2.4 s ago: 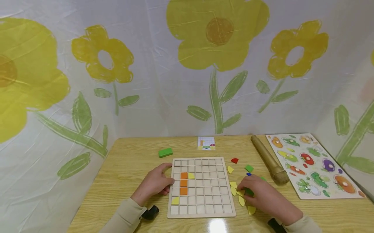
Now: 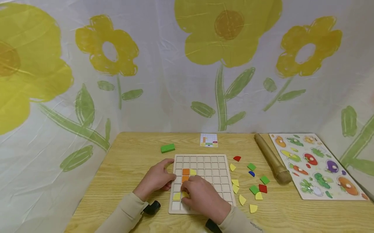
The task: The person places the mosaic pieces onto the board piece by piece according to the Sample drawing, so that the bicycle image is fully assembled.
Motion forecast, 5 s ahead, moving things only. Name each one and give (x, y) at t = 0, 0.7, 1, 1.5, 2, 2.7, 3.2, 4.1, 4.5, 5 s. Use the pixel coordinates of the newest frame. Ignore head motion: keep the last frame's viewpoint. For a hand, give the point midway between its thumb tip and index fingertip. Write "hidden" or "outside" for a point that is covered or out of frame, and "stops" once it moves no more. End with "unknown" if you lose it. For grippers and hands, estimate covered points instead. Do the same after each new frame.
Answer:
right hand: (179, 194) (180, 195) (191, 190) (218, 184) (194, 190) (179, 194) (181, 194) (230, 178) stops

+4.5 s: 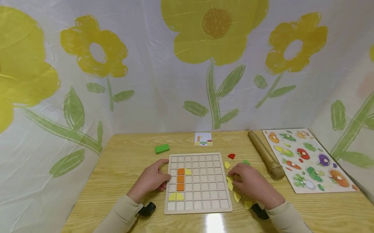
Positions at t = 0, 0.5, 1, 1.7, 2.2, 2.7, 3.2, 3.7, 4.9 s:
yellow quarter-circle piece: (229, 180) (230, 179) (231, 179) (227, 179) (189, 191) (171, 204) stops
right hand: (226, 178) (226, 178) (227, 177) (221, 178) (185, 191) (169, 204) (170, 204) (170, 203) (235, 202)

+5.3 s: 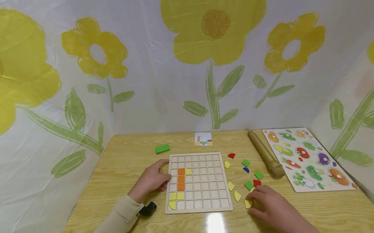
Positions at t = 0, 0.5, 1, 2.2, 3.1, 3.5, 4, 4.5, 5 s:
yellow quarter-circle piece: (248, 203) (248, 204) (246, 204) (182, 203) stops
right hand: (241, 205) (240, 205) (237, 206) (177, 203) (178, 202) (179, 201) (205, 188) (247, 177) (251, 175)

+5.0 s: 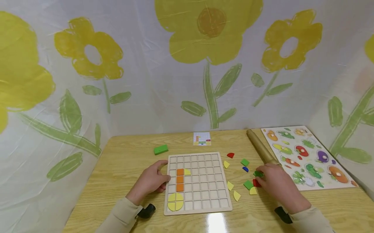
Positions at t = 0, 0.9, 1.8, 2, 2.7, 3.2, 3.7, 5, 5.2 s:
green square piece: (258, 174) (255, 175) (250, 176) (237, 176) (190, 193) (189, 195) stops
right hand: (250, 175) (246, 175) (241, 176) (230, 177) (185, 193) (183, 194) (182, 196) (239, 185) (241, 185)

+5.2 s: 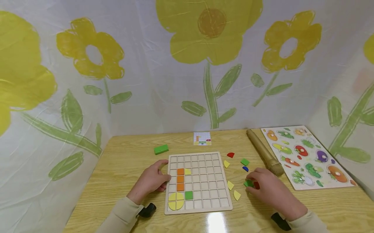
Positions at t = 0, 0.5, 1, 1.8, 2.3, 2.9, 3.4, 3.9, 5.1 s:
green square piece: (248, 184) (249, 184) (243, 182) (204, 185) (199, 193) stops
right hand: (241, 184) (242, 184) (236, 182) (199, 184) (194, 190) (193, 192) (192, 192) (219, 168) (238, 162)

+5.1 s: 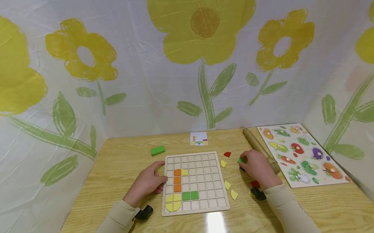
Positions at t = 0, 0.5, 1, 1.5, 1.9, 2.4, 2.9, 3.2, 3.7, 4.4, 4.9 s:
green square piece: (242, 160) (227, 164) (207, 188) (203, 193) stops
right hand: (234, 161) (221, 166) (202, 188) (197, 192) (197, 193) (197, 193) (197, 193) (197, 193) (202, 183) (221, 154) (221, 156)

